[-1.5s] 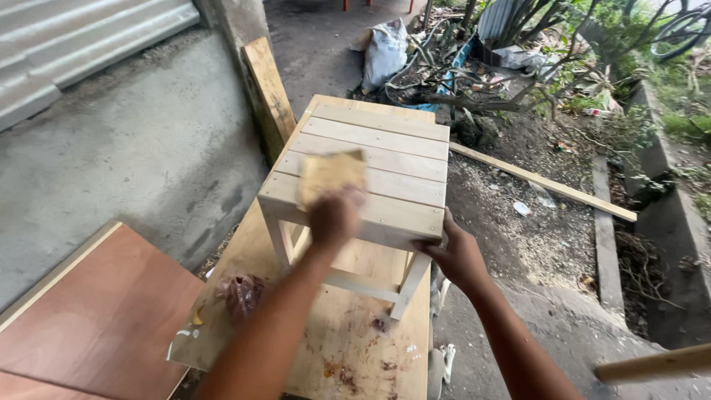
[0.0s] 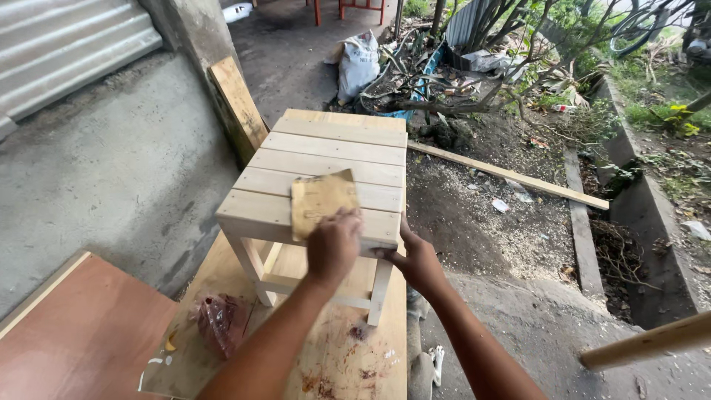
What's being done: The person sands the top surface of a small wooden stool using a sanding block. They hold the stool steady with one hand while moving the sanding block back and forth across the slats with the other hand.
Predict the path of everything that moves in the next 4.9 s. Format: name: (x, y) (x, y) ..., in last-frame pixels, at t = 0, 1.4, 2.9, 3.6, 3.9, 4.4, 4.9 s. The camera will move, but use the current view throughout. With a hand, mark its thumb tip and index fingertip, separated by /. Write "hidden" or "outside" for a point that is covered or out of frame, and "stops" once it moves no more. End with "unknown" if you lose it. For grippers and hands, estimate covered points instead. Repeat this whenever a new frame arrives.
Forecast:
tan sandpaper sheet: (324, 203) (302, 199) (301, 197) (309, 200) (269, 197) (299, 201) (294, 201)
left hand: (361, 223)/(362, 219) (325, 230)/(336, 228) (325, 224)/(323, 223) (330, 232)/(340, 203) (286, 226)/(302, 204) (322, 237)/(338, 213) (312, 233)/(327, 214)
right hand: (380, 254)/(396, 217) (398, 249)/(404, 227) (406, 254)/(408, 241) (411, 256)/(412, 246) stops

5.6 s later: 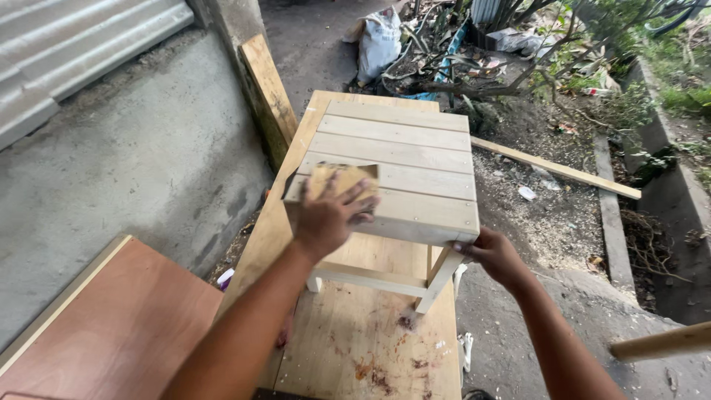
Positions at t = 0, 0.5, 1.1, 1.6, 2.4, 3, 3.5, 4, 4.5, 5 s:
tan sandpaper sheet: (340, 192) (333, 193) (357, 195) (383, 199) (438, 205) (349, 192) (359, 194) (402, 201) (429, 199) (392, 196)
left hand: (369, 220)/(374, 199) (369, 214)/(370, 195) (392, 214)/(390, 198) (420, 222)/(420, 208) (472, 234)/(475, 216) (386, 225)/(384, 196) (398, 225)/(395, 197) (438, 230)/(434, 216) (459, 217)/(455, 208) (433, 235)/(432, 205)
right hand: (457, 245)/(455, 238) (457, 245)/(455, 238) (452, 242)/(451, 238) (448, 251)/(449, 239) (448, 254)/(449, 246) (440, 251)/(442, 230) (445, 248)/(446, 230) (443, 251)/(446, 236) stops

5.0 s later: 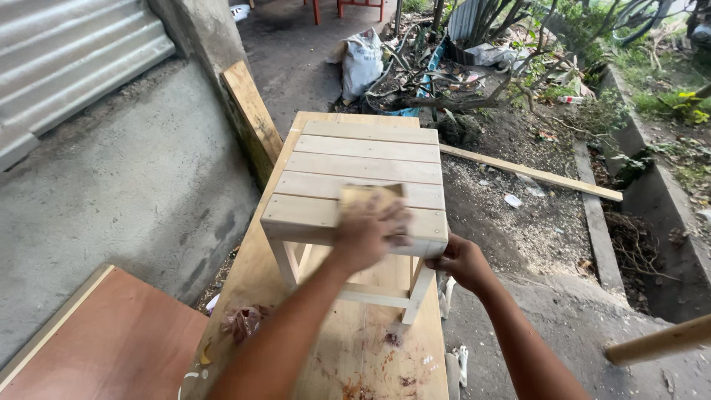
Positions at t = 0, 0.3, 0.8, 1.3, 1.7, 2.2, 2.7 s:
tan sandpaper sheet: (372, 210) (414, 212) (362, 209) (323, 207) (317, 201) (302, 191) (327, 185)
left hand: (413, 246)/(412, 216) (441, 232)/(447, 213) (398, 221)/(390, 205) (367, 204)/(358, 205) (362, 191)/(351, 201) (343, 197)/(336, 179) (367, 185)/(354, 165)
right hand: (432, 263)/(432, 247) (436, 265)/(436, 247) (429, 262)/(429, 244) (430, 262)/(431, 239) (442, 195)/(445, 185) (428, 200)/(434, 185) (428, 204)/(435, 185)

